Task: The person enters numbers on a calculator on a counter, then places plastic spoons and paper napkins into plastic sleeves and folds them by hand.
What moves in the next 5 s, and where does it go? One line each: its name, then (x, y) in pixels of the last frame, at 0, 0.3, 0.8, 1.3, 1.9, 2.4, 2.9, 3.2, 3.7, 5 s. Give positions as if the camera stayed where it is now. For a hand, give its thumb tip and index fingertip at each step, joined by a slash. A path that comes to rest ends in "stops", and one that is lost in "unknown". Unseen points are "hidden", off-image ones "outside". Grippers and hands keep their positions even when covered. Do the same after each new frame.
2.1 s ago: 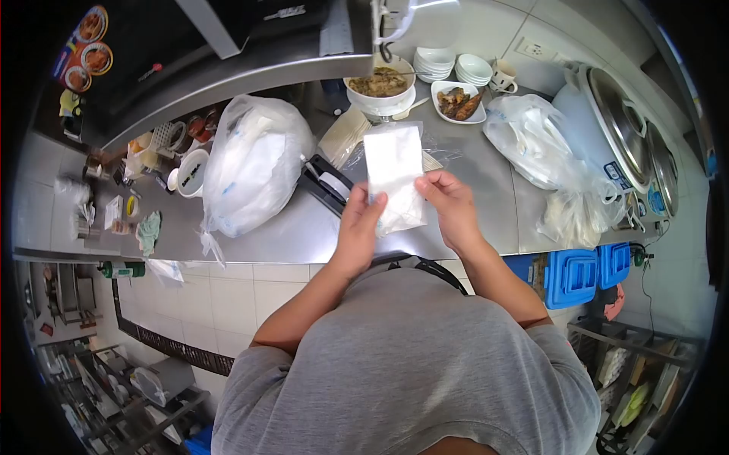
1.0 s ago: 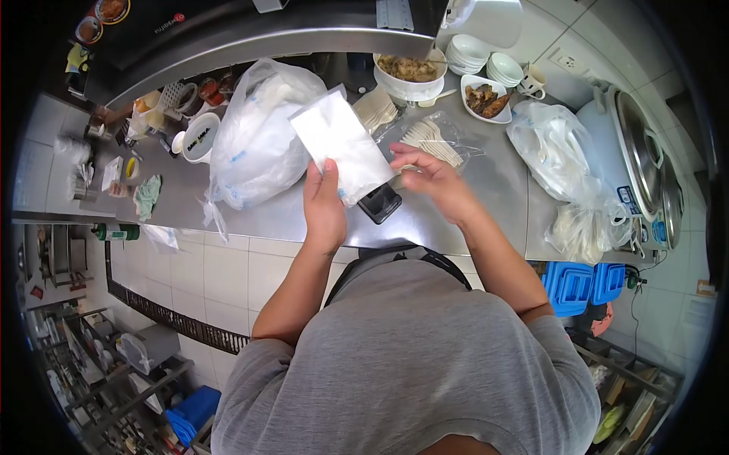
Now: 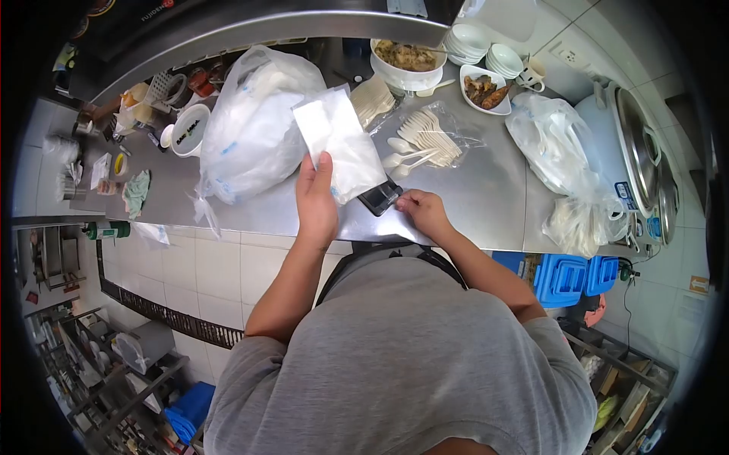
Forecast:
plastic sleeve with white napkin: (341, 147) (350, 144) (384, 149) (454, 159) hidden hidden hidden hidden hidden hidden
left hand: (324, 154)/(331, 141) (327, 148)/(342, 139) (359, 154)/(382, 150) (445, 162)/(446, 160) (506, 179)/(501, 183) (538, 143)/(545, 131) (542, 136)/(547, 132) (402, 140)/(397, 130) (263, 113)/(259, 114) (504, 219)/(493, 217)
right hand: (405, 202)/(405, 203) (432, 163)/(426, 153) (396, 153)/(390, 130) (464, 165)/(479, 131) (560, 171)/(556, 165) (565, 144)/(564, 139) (582, 141)/(587, 129) (521, 190)/(518, 180) (471, 189)/(468, 180) (511, 199)/(504, 199)

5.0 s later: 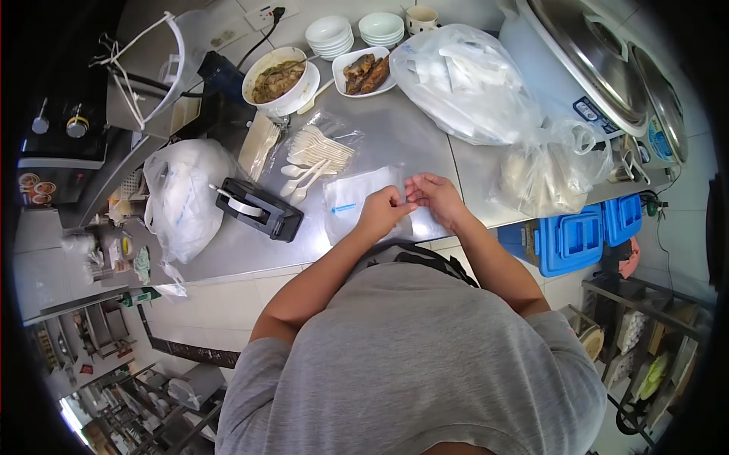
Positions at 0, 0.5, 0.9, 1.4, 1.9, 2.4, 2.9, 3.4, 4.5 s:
plastic sleeve with white napkin: (360, 202) (381, 190) (330, 207) (330, 207) (330, 207) (330, 207) (330, 207) (330, 207) (405, 207)
cream plastic spoon: hidden hidden (314, 171) (330, 201) (356, 172) (379, 154) (353, 163) (390, 163) hidden
cream plastic knife: hidden hidden hidden hidden hidden (254, 128) (346, 162) (387, 162) hidden
left hand: (414, 207)/(398, 209) (401, 185)/(396, 196) (311, 177)/(306, 176) (322, 192)/(319, 186) (263, 139)/(260, 128) (262, 142)/(251, 137) (331, 159)/(334, 156) (365, 146)/(362, 148) (441, 203)/(434, 205)
right hand: (413, 181)/(409, 183) (409, 189)/(408, 192) (417, 149)/(417, 141) (337, 183)/(317, 163) (364, 191)/(362, 179) (384, 180)/(382, 162) (386, 187)/(365, 152) (417, 175)/(411, 151) (442, 197)/(439, 194)

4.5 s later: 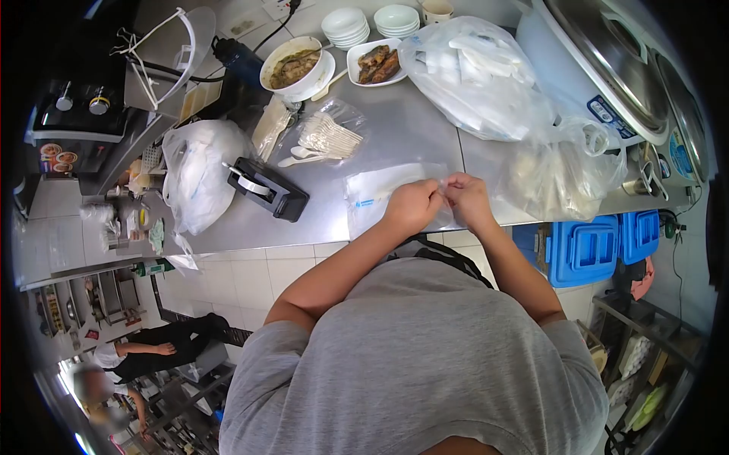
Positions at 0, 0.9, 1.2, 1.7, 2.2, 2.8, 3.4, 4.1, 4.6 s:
plastic sleeve with white napkin: (390, 191) (394, 182) (401, 180) (416, 174) (431, 177) (429, 176) (428, 172) (419, 178) (412, 186)
left hand: (439, 194)/(432, 196) (388, 215)/(362, 174) (392, 216)/(367, 174) (402, 219)/(372, 169) (404, 221)/(372, 170) unknown
right hand: (443, 189)/(440, 186) (456, 180)/(456, 170) (462, 179)/(467, 164) (441, 168)/(461, 146) (455, 167)/(462, 167) (447, 198)/(451, 190) (411, 190)/(409, 184) (420, 190)/(436, 156) (445, 218)/(432, 197)

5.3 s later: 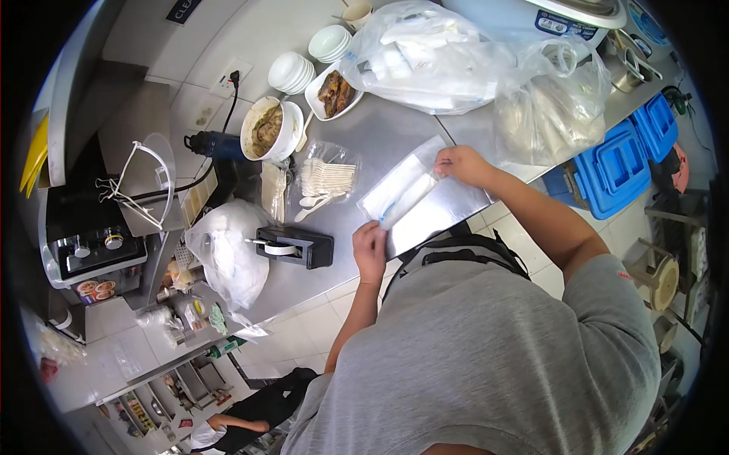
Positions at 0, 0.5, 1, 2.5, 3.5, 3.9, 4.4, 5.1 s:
plastic sleeve with white napkin: (404, 184) (400, 186) (395, 189) (405, 198) (396, 203) (390, 208) (376, 218) (380, 217)
left hand: (385, 232)/(378, 228) (364, 213)/(368, 224) (429, 221)/(421, 193) (436, 227)/(422, 197) (381, 231)/(378, 226) (392, 229)/(387, 215) (379, 233)/(367, 213) (382, 233)/(367, 212)
right hand: (438, 170)/(440, 169) (440, 152)/(441, 152) (438, 155)/(443, 155) (432, 224)/(422, 183) unknown

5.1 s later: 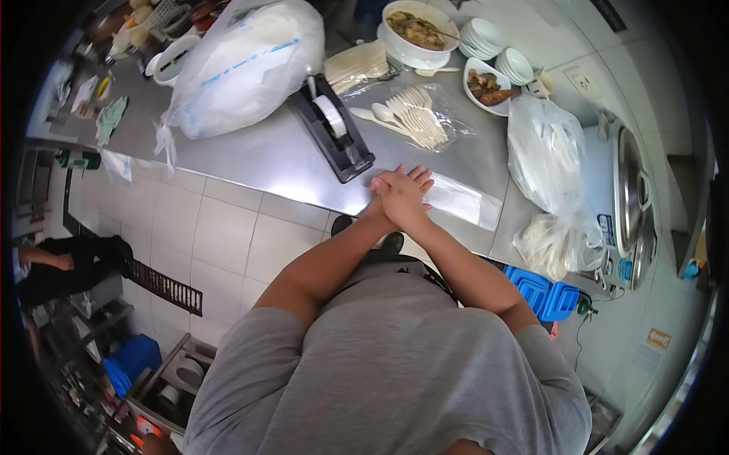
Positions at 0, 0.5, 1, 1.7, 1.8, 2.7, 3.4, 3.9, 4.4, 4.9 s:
plastic sleeve with white napkin: (447, 198) (451, 195) (451, 195) (451, 199) (458, 202) (529, 226) (510, 196) (502, 212) (470, 203) (494, 202)
left hand: (424, 206)/(430, 181) (430, 193)/(427, 160) (425, 182)/(422, 164) (432, 179)/(423, 158) (445, 187)/(439, 160) (533, 235)/(524, 212) (497, 224)/(499, 196) (488, 208)/(506, 229) (456, 228)/(460, 236) (475, 251)/(483, 221)
right hand: (383, 183)/(382, 187) (462, 181)/(458, 192) (441, 185)/(443, 189) (463, 198)/(477, 214) (476, 205)/(487, 222) (568, 223)/(549, 181) (503, 250)/(496, 243) (497, 245)/(494, 231) (460, 281)/(455, 279) (477, 233)/(471, 227)

